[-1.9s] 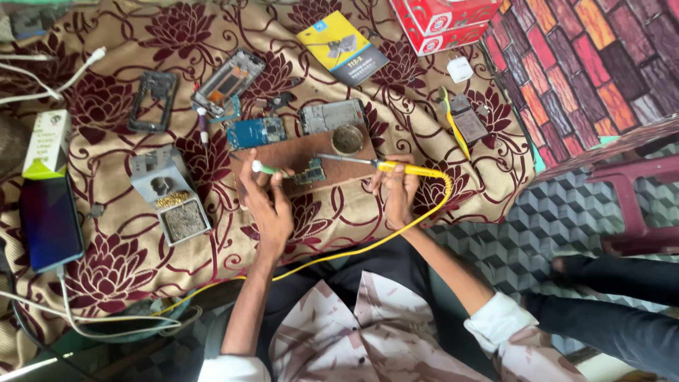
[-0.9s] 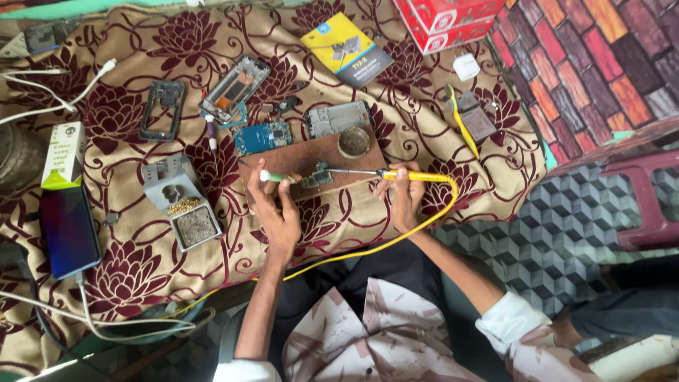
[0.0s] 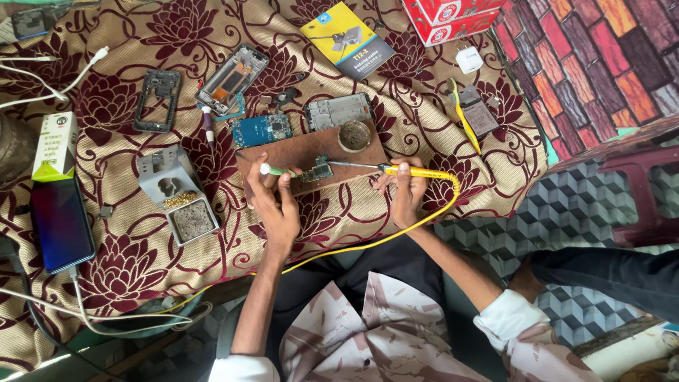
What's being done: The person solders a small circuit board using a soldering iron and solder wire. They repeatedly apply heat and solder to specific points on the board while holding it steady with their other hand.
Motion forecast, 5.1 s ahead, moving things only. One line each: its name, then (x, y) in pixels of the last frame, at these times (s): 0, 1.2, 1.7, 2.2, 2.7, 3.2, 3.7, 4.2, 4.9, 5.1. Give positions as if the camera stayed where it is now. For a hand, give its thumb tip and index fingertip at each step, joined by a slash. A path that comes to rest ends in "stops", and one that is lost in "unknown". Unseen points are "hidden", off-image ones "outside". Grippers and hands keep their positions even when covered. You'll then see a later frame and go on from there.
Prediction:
yellow soldering iron: (397, 170) (398, 167) (398, 169) (397, 170) (369, 149) (353, 126) (343, 138) (368, 168) (407, 166) (439, 150)
right hand: (404, 162)/(393, 162) (406, 157)/(393, 157) (405, 160)/(392, 159) (398, 161)/(391, 165) (354, 148)/(366, 154) (341, 136)/(331, 126) (329, 147)/(339, 144) (359, 168)/(365, 163) (405, 166)/(410, 157) (443, 157)/(446, 145)

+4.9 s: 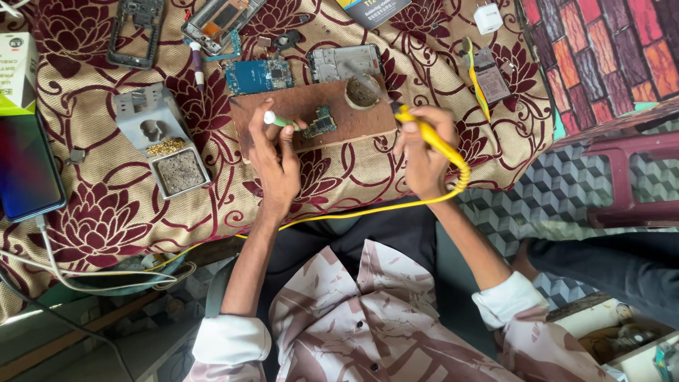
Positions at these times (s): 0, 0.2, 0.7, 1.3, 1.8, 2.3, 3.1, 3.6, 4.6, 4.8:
yellow soldering iron: (412, 122) (445, 108) (431, 112) (417, 123) (409, 138) (417, 143) (401, 164) (416, 138) (403, 133) (399, 133)
green screwdriver with white cap: (282, 123) (282, 123) (280, 123) (280, 127) (280, 130) (278, 129) (278, 126) (274, 123) (267, 122) (263, 125)
left hand: (287, 122)/(266, 98) (286, 123)/(266, 99) (284, 125)/(263, 100) (283, 127)/(264, 104) (283, 130)/(263, 107) (281, 129)/(261, 107) (281, 127)/(263, 106) (275, 120)/(258, 100) (271, 122)/(249, 104) (268, 126)/(244, 109)
right hand: (409, 121)/(415, 112) (450, 114)/(453, 104) (440, 104)/(431, 107) (417, 131)/(420, 116) (417, 137)/(411, 131) (423, 145)/(414, 132) (398, 167)/(412, 155) (427, 130)/(416, 135) (408, 128)/(397, 134) (405, 128)/(393, 133)

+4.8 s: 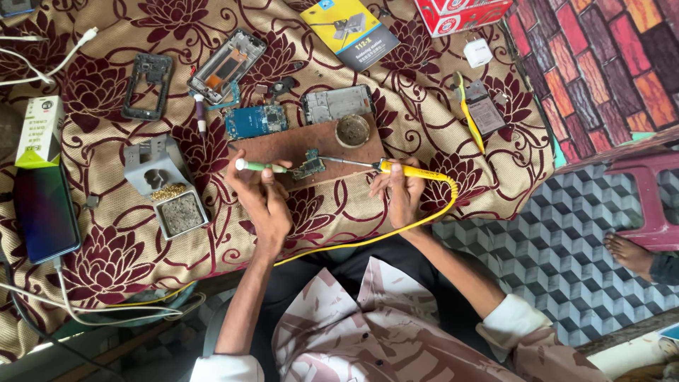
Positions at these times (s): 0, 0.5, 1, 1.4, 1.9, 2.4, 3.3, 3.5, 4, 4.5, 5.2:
yellow soldering iron: (394, 168) (391, 168) (394, 170) (396, 171) (396, 168) (398, 169) (398, 171) (396, 172) (396, 182) (385, 205) (411, 165)
left hand: (264, 168)/(243, 153) (263, 169)/(241, 153) (264, 170)/(242, 154) (268, 171)/(249, 159) (272, 173)/(253, 163) (273, 171)/(253, 159) (273, 171)/(246, 154) (271, 169)/(246, 152) (272, 168)/(247, 151) stops
right hand: (398, 164)/(388, 167) (393, 161)/(386, 168) (399, 162)/(390, 172) (403, 164)/(391, 172) (402, 163)/(389, 173) (403, 163)/(387, 175) (404, 168)/(392, 168) (402, 171)/(392, 169) (398, 178)/(397, 173) (377, 204)/(381, 196) (422, 160)/(409, 159)

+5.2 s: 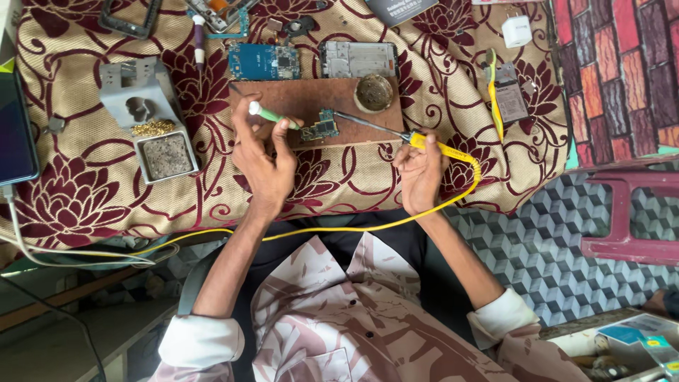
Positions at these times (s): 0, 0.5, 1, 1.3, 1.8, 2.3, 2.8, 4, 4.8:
right hand: (434, 138)/(420, 135) (451, 132)/(430, 148) (452, 135)/(427, 142) (441, 136)/(422, 132) (431, 136)/(413, 130) (425, 134)/(408, 129) (422, 135)/(405, 131) (427, 138)/(408, 132) (427, 138)/(407, 132)

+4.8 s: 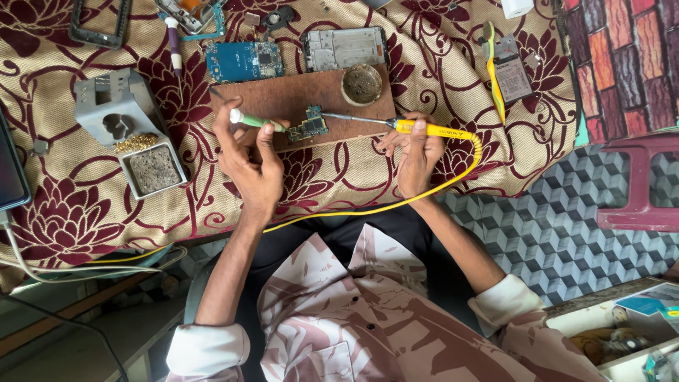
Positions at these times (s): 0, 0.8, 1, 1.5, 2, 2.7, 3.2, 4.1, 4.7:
right hand: (423, 121)/(402, 116) (424, 123)/(408, 118) (420, 124)/(404, 119) (421, 122)/(403, 117) (421, 125)/(405, 119) (422, 124)/(405, 119) (419, 123)/(403, 120) (415, 137)/(408, 125) (424, 125)/(419, 118)

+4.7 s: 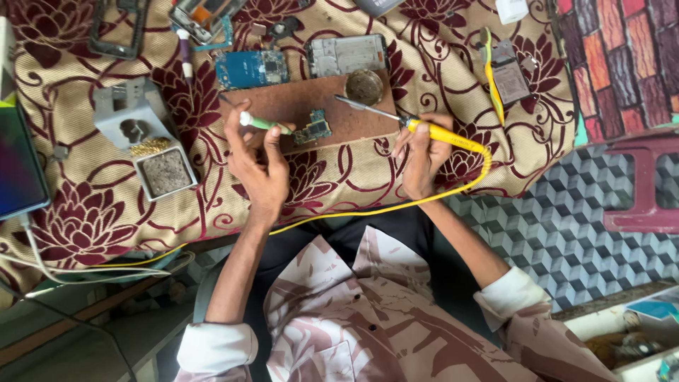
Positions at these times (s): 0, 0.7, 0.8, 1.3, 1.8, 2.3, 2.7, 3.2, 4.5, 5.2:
yellow soldering iron: (420, 127) (410, 136) (416, 131) (409, 132) (400, 133) (402, 132) (400, 131) (398, 131) (373, 58) (341, 62)
green screwdriver with white cap: (264, 125) (262, 127) (262, 128) (264, 129) (263, 131) (262, 131) (262, 130) (262, 129) (266, 124) (267, 107)
left hand: (271, 124)/(247, 104) (270, 128)/(243, 104) (269, 127)/(244, 103) (269, 129)/(242, 105) (269, 132)/(242, 107) (269, 131)/(240, 106) (270, 130)/(241, 106) (269, 128)/(242, 104) (274, 123)/(245, 100) (278, 113)/(253, 88)
right hand: (423, 127)/(418, 121) (415, 132)/(407, 126) (422, 129)/(411, 127) (414, 126)/(404, 122) (404, 128)/(394, 125) (407, 128)/(396, 123) (405, 128)/(394, 123) (404, 128)/(393, 123) (351, 60)/(368, 76) (320, 66)/(335, 69)

